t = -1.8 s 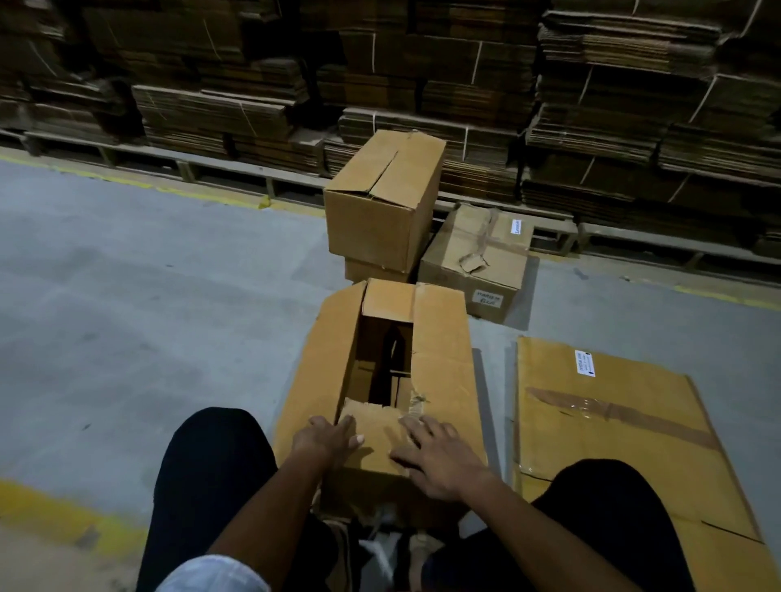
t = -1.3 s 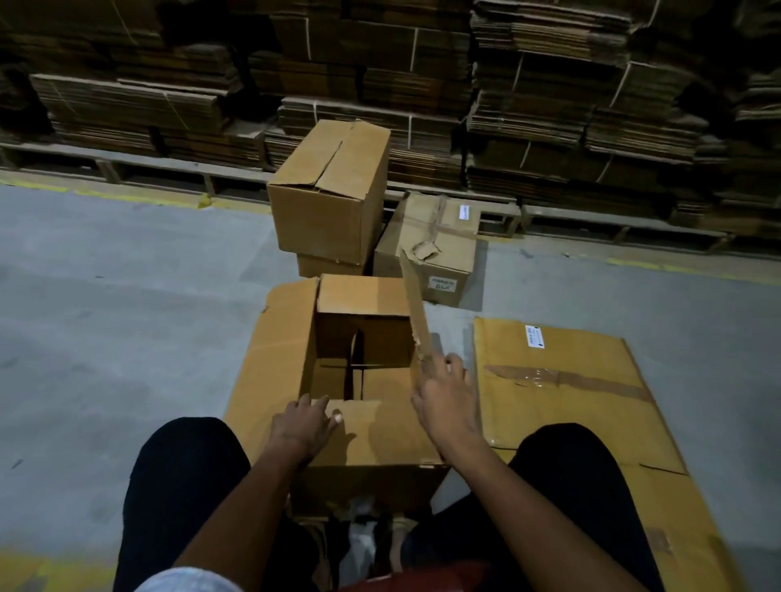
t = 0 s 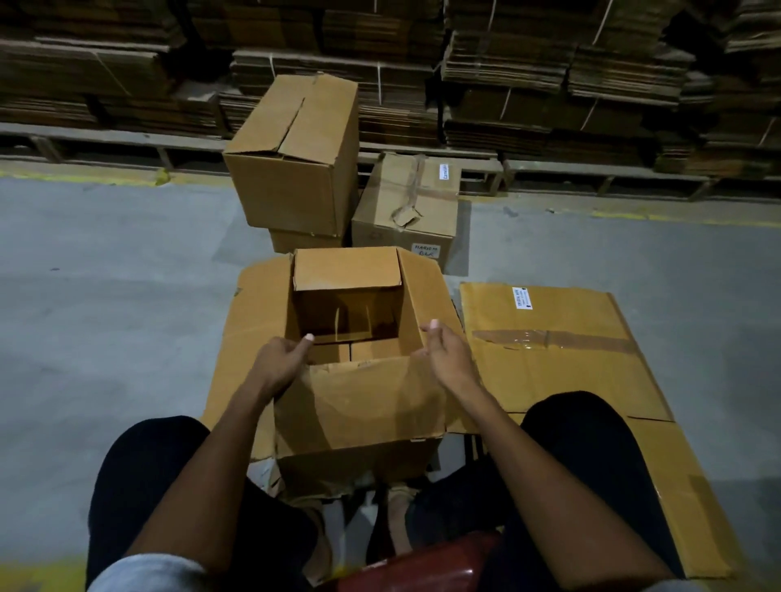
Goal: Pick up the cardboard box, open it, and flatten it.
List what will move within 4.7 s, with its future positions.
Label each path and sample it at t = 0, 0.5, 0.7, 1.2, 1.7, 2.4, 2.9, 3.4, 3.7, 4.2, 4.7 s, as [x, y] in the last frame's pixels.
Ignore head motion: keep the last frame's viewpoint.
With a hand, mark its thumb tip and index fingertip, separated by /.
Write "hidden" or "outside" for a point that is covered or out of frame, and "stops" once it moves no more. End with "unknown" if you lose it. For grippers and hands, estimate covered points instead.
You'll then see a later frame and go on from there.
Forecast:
large worn brown cardboard box: [350, 360] [347, 373] [350, 385] [352, 387] [350, 382] [347, 355] [349, 338] [364, 327] [375, 320] [391, 309] [394, 326]
left hand: [314, 333]/[310, 370] [318, 459]/[309, 415] [326, 484]/[314, 436] [333, 445]/[326, 429] [305, 314]/[293, 302] [305, 314]/[285, 283] [295, 322]/[286, 323] [303, 311]/[303, 312] [310, 293]/[308, 300] [311, 286]/[312, 292] [308, 279]/[308, 277]
right hand: [433, 320]/[421, 328] [383, 465]/[382, 409] [391, 480]/[381, 418] [376, 451]/[375, 410] [341, 335]/[344, 311] [322, 307]/[330, 279] [330, 270]/[339, 234] [357, 279]/[370, 250] [349, 310]/[353, 279] [328, 418]/[316, 399] [312, 390]/[315, 372]

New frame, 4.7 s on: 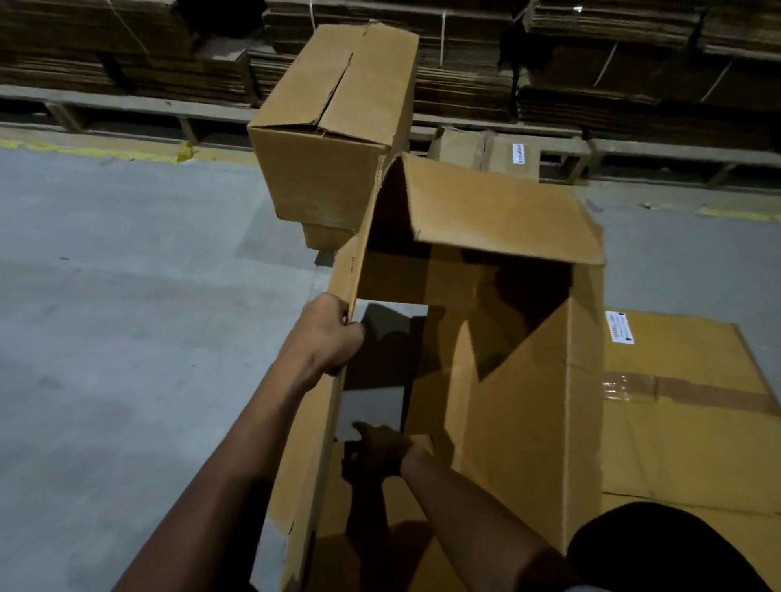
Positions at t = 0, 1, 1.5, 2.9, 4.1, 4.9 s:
large worn brown cardboard box: [470, 385] [518, 346] [496, 397] [455, 423] [401, 377] [422, 352]
left hand: [358, 327]/[357, 324] [401, 324]/[395, 331] [391, 337]/[386, 341] [432, 402]/[338, 348] [388, 307]/[366, 294] [430, 325]/[419, 321]
right hand: [350, 452]/[354, 422] [426, 284]/[451, 263] [455, 336]/[454, 331] [506, 360]/[507, 358] [503, 376]/[480, 382] [479, 276]/[439, 296]

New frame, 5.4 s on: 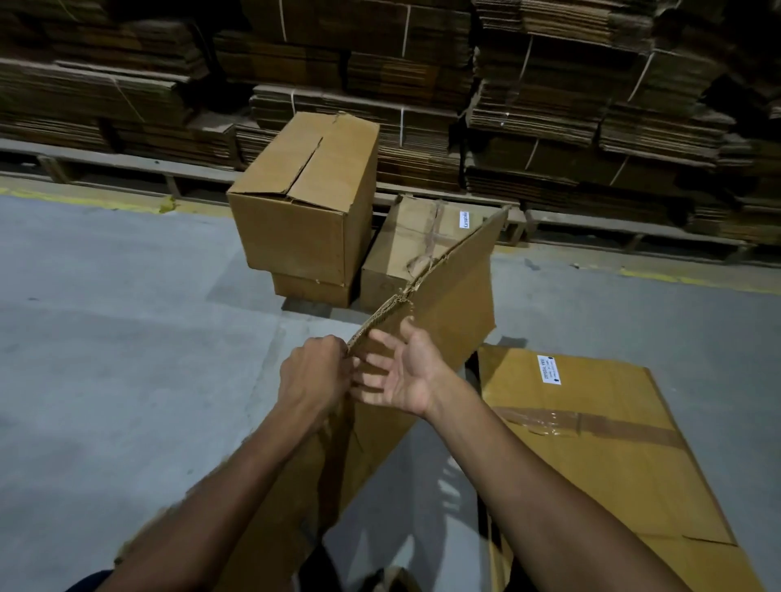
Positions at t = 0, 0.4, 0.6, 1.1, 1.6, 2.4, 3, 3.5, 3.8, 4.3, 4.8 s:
large worn brown cardboard box: [360, 409] [349, 413] [344, 408] [332, 393] [417, 434] outside [675, 523] [598, 525] [568, 501] [588, 505] [605, 508]
left hand: [353, 353]/[341, 362] [356, 358]/[346, 369] [354, 363]/[344, 372] [285, 365]/[284, 364] [287, 402]/[309, 384] [771, 353]/outside [583, 434]/[593, 390] [487, 445]/[464, 431] [462, 466]/[440, 471] [493, 431]/[476, 424] [512, 437]/[491, 422]
right hand: [409, 320]/[367, 338] [438, 346]/[450, 289] [444, 351]/[439, 299] [433, 320]/[437, 309] [502, 383]/[532, 376] outside [675, 539]/[665, 526] [516, 509]/[522, 488] [478, 547]/[483, 493] [483, 497]/[510, 459] [498, 477]/[525, 444]

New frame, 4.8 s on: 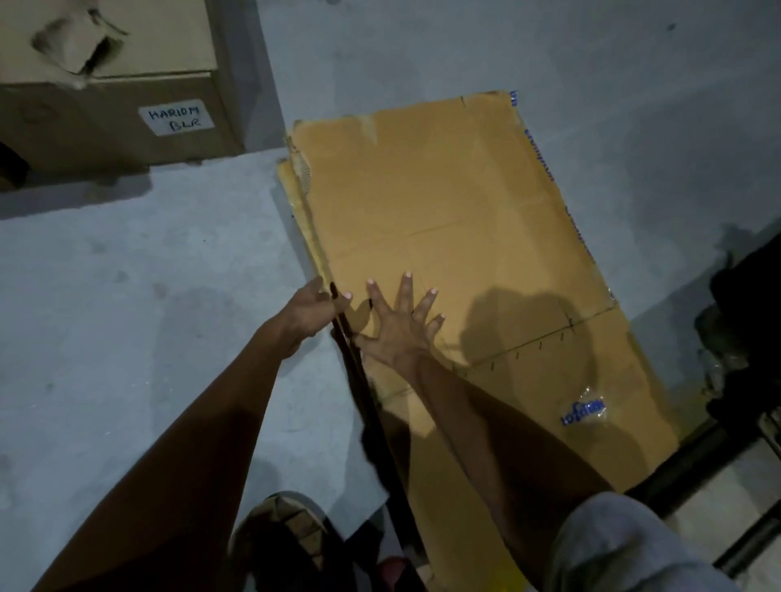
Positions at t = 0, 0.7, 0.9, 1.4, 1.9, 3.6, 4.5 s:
large worn brown cardboard box: [476, 317] [486, 341] stops
left hand: [348, 288]/[321, 276] [106, 286]/[96, 272] outside unknown
right hand: [352, 338]/[374, 281] [266, 249]/[275, 244] outside/[20, 162] unknown

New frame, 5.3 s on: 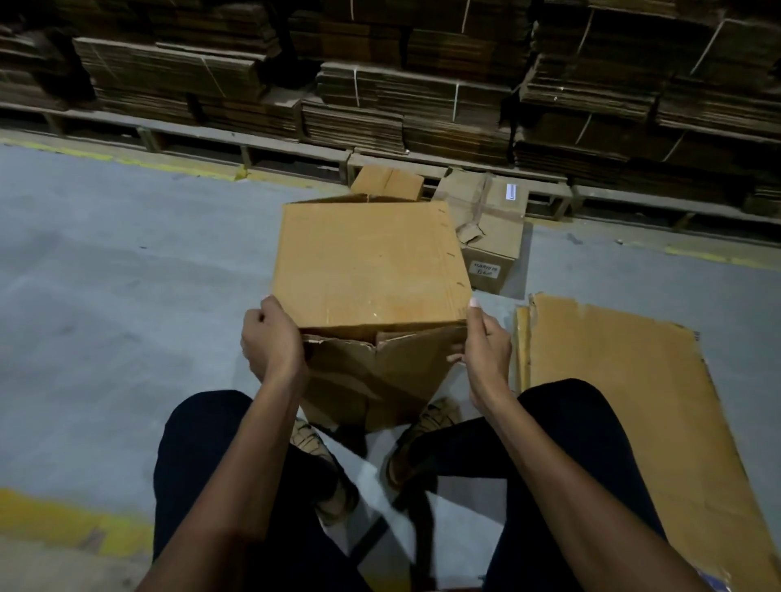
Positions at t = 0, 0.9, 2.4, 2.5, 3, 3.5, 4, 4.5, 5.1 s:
tall stapled brown cardboard box: [370, 305] [376, 292] [355, 278] [358, 282] [370, 314] [352, 329] [372, 323] [369, 324] [334, 331]
left hand: [264, 302]/[283, 319] [335, 341]/[305, 335] [322, 320]/[306, 319] [318, 311]/[300, 304] [355, 358]/[318, 330] [355, 388]/[305, 354] [359, 382]/[337, 337] [357, 384]/[386, 359] [298, 368]/[295, 337]
right hand: [474, 300]/[458, 316] [420, 342]/[433, 335] [409, 304]/[419, 298] [414, 298]/[420, 287] [400, 371]/[431, 324] [396, 374]/[420, 341] [460, 344]/[474, 360] [410, 353]/[412, 328] [401, 367]/[409, 346]

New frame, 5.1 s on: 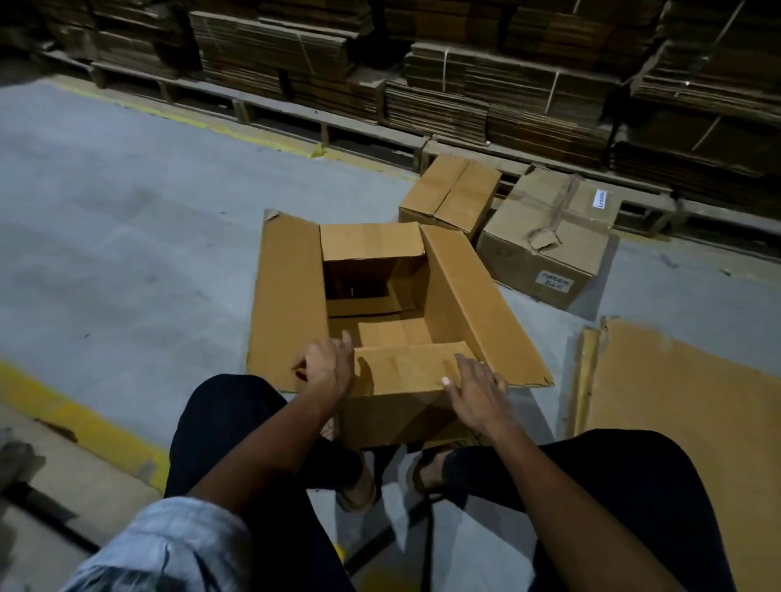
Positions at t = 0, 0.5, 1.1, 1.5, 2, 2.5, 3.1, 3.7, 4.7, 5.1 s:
tall stapled brown cardboard box: [384, 327] [387, 323] [392, 325] [390, 326] [390, 323] [388, 317] [387, 351] [397, 350] [421, 343] [440, 300]
left hand: [343, 357]/[344, 324] [360, 354]/[344, 328] [348, 319]/[326, 354] [357, 330]/[332, 357] [362, 336]/[346, 348] [362, 291]/[352, 318] [390, 446]/[393, 400] [396, 395]/[378, 384] [363, 300]/[361, 302] [377, 247]/[379, 254]
right hand: [447, 375]/[459, 354] [437, 369]/[467, 342] [463, 335]/[479, 337] [458, 361]/[475, 349] [449, 364]/[466, 351] [465, 295]/[472, 286] [426, 430]/[429, 378] [420, 437]/[425, 408] [380, 331]/[392, 314] [424, 250]/[445, 223]

